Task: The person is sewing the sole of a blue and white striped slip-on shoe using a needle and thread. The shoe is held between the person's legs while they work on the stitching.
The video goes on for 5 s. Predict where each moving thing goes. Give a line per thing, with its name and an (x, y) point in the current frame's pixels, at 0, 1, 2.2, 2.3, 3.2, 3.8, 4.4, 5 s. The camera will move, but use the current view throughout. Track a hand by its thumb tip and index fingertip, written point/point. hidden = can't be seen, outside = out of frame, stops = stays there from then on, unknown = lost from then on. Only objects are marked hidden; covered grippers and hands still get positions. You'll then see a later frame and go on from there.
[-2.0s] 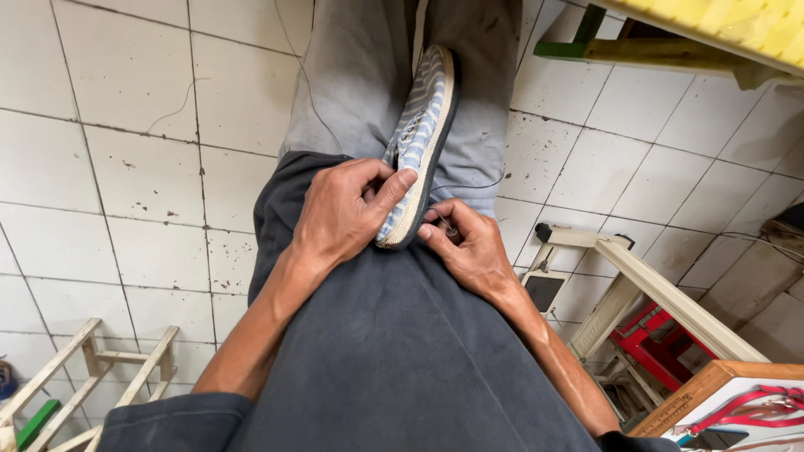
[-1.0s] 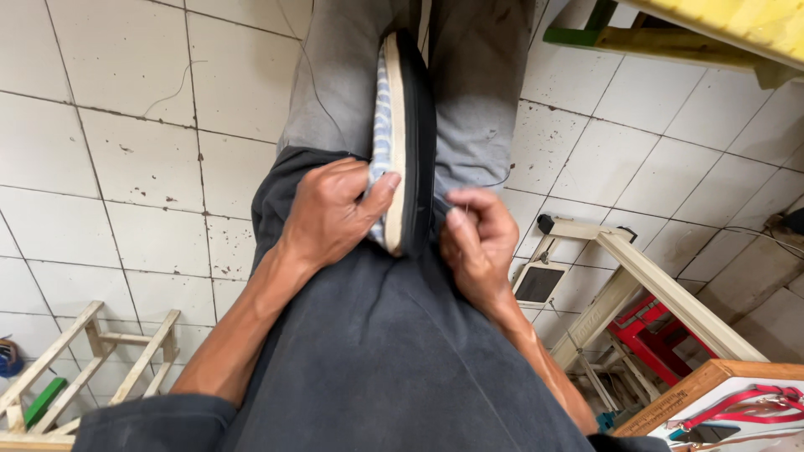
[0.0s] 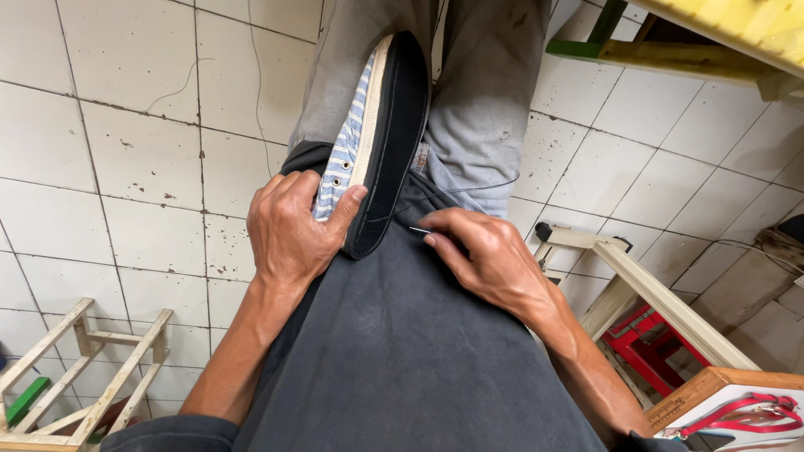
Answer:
stitching needle with handle: (422, 231) (399, 218) (410, 213) (419, 210) (398, 207) (413, 205) (402, 199) (403, 195)
left hand: (362, 188)/(318, 212) (372, 186)/(328, 206) (370, 181)/(328, 202) (373, 179)/(331, 198) (369, 175)/(327, 192) stops
right hand: (426, 234)/(421, 225) (409, 224)/(408, 220) (420, 218)/(421, 210) (426, 212)/(428, 206) (406, 216)/(408, 210) (420, 215)/(422, 208) (409, 208)/(409, 202) (411, 206)/(412, 199)

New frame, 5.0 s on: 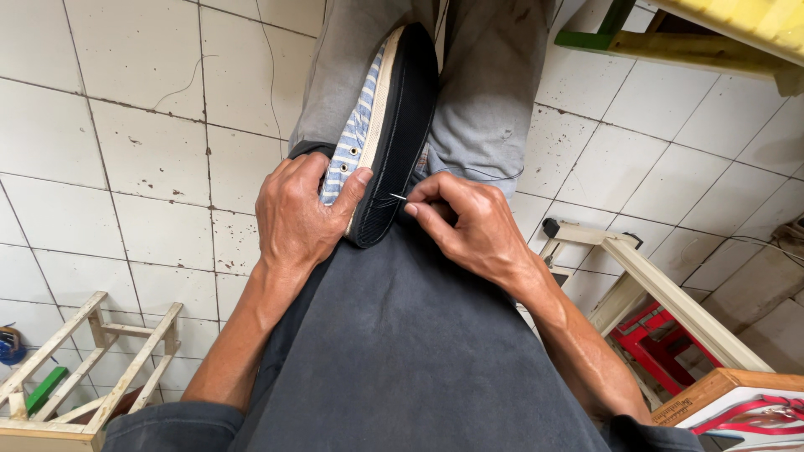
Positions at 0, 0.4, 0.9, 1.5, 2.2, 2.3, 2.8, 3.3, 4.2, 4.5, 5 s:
blue and white striped shoe with black sole: (387, 133) (388, 133) (388, 133) (388, 133) (389, 130) (390, 129) (391, 128) (385, 129) (388, 129) (382, 127) (375, 113)
stitching needle with handle: (402, 197) (393, 209) (393, 208) (396, 204) (618, 172) (644, 176) (441, 173) (535, 189) (437, 206) (418, 188) (386, 156)
thin dark sewing thread: (387, 203) (387, 203) (387, 201) (391, 198) (508, 159) (537, 147) (407, 184) (450, 186) (381, 197) (225, 116) (306, 58)
left hand: (369, 172)/(329, 188) (369, 170)/(330, 188) (368, 168)/(332, 187) (367, 167)/(330, 187) (359, 164)/(320, 191) (359, 162)/(321, 188) (358, 158)/(330, 180) (352, 153)/(326, 176) (328, 157)/(318, 183) (310, 179)/(293, 195) (240, 52)/(261, 86)
right hand: (410, 207)/(411, 201) (402, 218)/(402, 211) (404, 217)/(402, 209) (408, 214)/(406, 207) (650, 119)/(650, 120) (670, 139)/(682, 128) (441, 176)/(429, 162) (504, 180)/(506, 178) (405, 201)/(396, 194) (384, 166)/(379, 160) (349, 147)/(350, 142)

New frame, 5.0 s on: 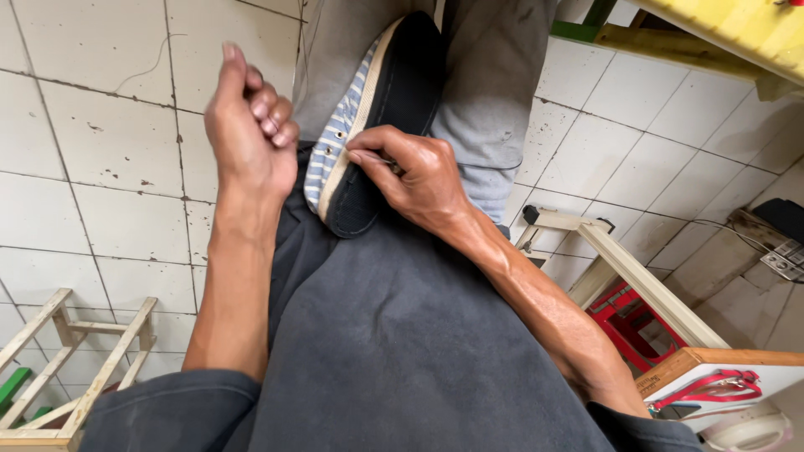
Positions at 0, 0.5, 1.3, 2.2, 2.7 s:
blue and white striped shoe with black sole: (379, 119) (372, 98) (369, 109) (372, 130) (368, 126)
stitching needle with handle: (391, 163) (369, 146) (372, 157) hidden hidden
thin dark sewing thread: (303, 56) (299, 33) hidden (439, 205) (390, 195)
left hand: (230, 49)/(254, 87) (270, 5)/(269, 54) (267, 47)/(278, 68) (350, 226)/(350, 184) (342, 216)/(343, 178)
right hand: (353, 154)/(354, 149) (335, 130)/(334, 124) (338, 152)/(341, 148) (514, 201)/(516, 188) (466, 206)/(456, 172)

